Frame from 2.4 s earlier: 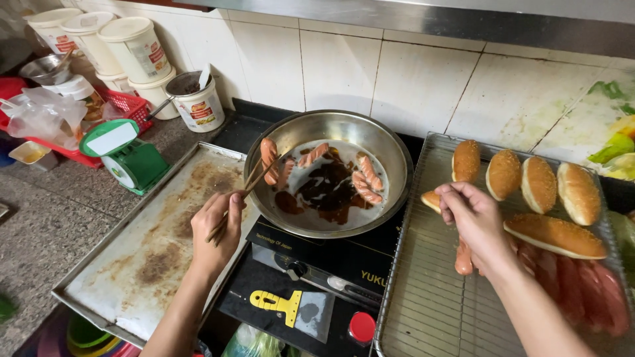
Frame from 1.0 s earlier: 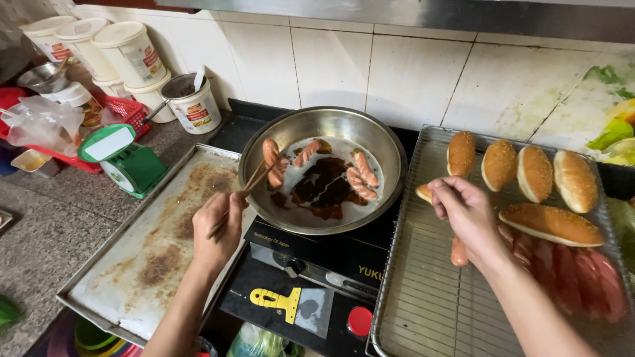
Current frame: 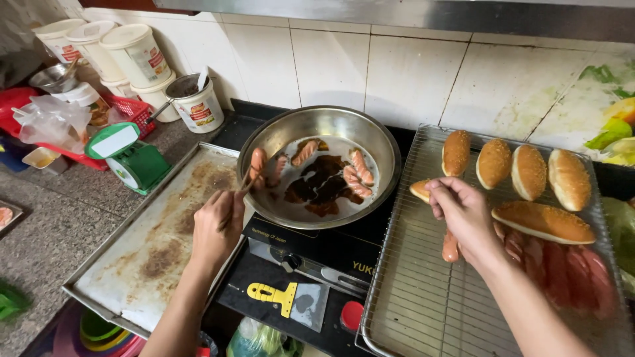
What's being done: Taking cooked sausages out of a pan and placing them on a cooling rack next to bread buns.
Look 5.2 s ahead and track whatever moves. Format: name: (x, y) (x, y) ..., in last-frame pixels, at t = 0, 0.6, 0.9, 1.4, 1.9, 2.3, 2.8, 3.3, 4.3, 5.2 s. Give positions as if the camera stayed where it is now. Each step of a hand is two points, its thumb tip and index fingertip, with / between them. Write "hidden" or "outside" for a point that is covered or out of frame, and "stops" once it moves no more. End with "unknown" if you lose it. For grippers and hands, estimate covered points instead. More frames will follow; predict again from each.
wooden chopsticks: (243, 190) (271, 200) (391, 221) (404, 222) (383, 206) (321, 155) (331, 157) (320, 150) (304, 153) (246, 186)
scored sausage: (258, 168) (325, 155) (429, 229) (439, 234) (434, 234) stops
scored sausage: (355, 182) (355, 182) (355, 182) (355, 182) (355, 182) (355, 182) (355, 182) (349, 176) (343, 154) (279, 151)
left hand: (239, 193)/(241, 204) (276, 181)/(273, 205) (393, 208)/(397, 229) (408, 210)/(404, 232) (383, 194)/(387, 208) (323, 143)/(318, 157) (327, 138)/(320, 166) (312, 132)/(317, 145) (303, 142)/(302, 163) (234, 186)/(248, 190)
right hand: (433, 184)/(425, 185) (479, 185)/(469, 182) (523, 197)/(513, 197) (530, 209)/(518, 208) (504, 197)/(493, 196) (494, 186)/(484, 184) (500, 195)/(489, 191) (508, 202)/(499, 198) (481, 187)/(470, 186) (448, 181)/(438, 180)

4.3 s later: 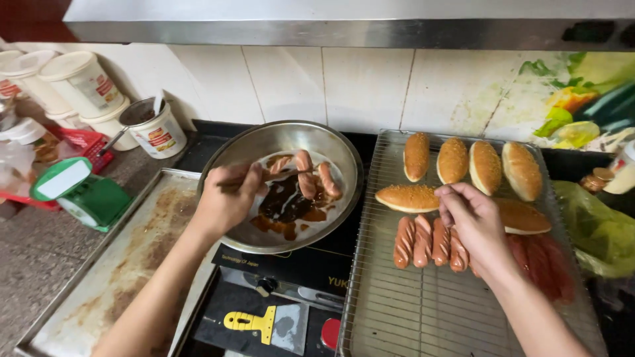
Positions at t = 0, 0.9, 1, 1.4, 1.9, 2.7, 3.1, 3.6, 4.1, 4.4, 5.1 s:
wooden chopsticks: (264, 178) (206, 219) stops
scored sausage: (306, 174) (240, 177) (239, 177) (243, 176) (242, 178) (237, 180) (236, 181) (233, 182) (230, 184) (228, 185) (226, 190)
left hand: (261, 167)/(263, 188) (192, 221)/(208, 223) (191, 222)/(208, 224) (192, 221)/(208, 233) (195, 221)/(208, 232) (191, 223)/(207, 226) (191, 223)/(206, 228) (189, 224)/(201, 234) (186, 224)/(201, 232) (185, 224)/(201, 230) (192, 225)/(202, 238)
right hand: (445, 192)/(435, 191) (413, 189)/(404, 189) (412, 189)/(403, 189) (419, 187)/(412, 188) (416, 189)/(407, 190) (411, 186)/(403, 187) stops

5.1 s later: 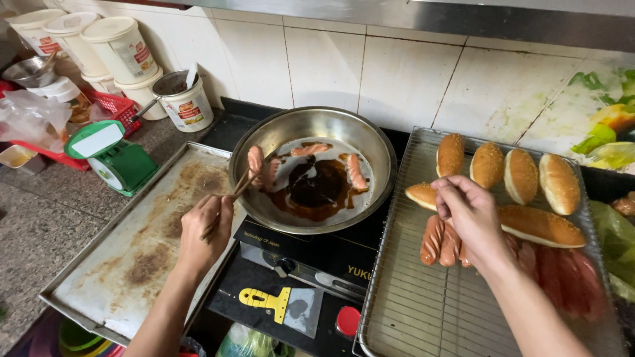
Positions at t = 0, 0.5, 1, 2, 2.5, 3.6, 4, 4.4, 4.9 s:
wooden chopsticks: (237, 193) (238, 193) (240, 193) (240, 197) (238, 202) (404, 204) (393, 212) (325, 147) (329, 139)
scored sausage: (256, 167) (258, 166) (261, 161) (254, 164) (250, 165) (404, 229) (409, 227) stops
left hand: (224, 196)/(231, 210) (229, 194)/(233, 210) (227, 196)/(233, 210) (235, 202)/(236, 215) (235, 203)/(236, 214) (419, 187)/(405, 203) (398, 195)/(391, 218) (324, 132)/(320, 152) (325, 124)/(326, 139)
right hand: (441, 184)/(432, 184) (444, 185)/(434, 184) (446, 185)/(437, 186) (452, 188)/(442, 188) (455, 189)/(445, 189) (528, 208)/(516, 207) (500, 197)/(489, 196) (504, 189)/(493, 190) (527, 214)/(518, 209)

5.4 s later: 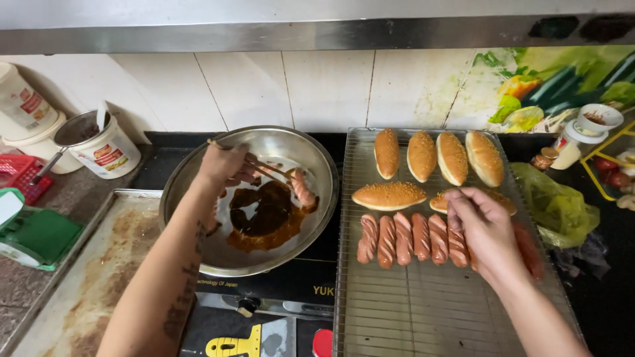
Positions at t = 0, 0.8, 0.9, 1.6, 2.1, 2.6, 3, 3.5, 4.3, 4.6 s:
wooden chopsticks: (254, 166) (239, 183) (247, 192) (258, 183) (247, 160) (226, 155) (179, 196) (142, 260) (149, 255) (146, 251)
scored sausage: (261, 173) (261, 173) (261, 173) (269, 162) (261, 150) (254, 137) (218, 161) (174, 220) stops
left hand: (245, 149)/(254, 160) (256, 184)/(231, 195) (264, 193)/(227, 203) (250, 168)/(248, 178) (249, 161)/(238, 175) (220, 155)/(219, 173) (168, 197)/(180, 199) (114, 273)/(139, 276) (123, 265)/(145, 267) (121, 261)/(142, 264)
right hand: (455, 198)/(444, 199) (436, 199)/(429, 197) (437, 201)/(427, 198) (460, 208)/(450, 207) (451, 210)/(441, 207) (442, 203)/(433, 203) (413, 195)/(403, 195) (369, 195)/(361, 196) stops

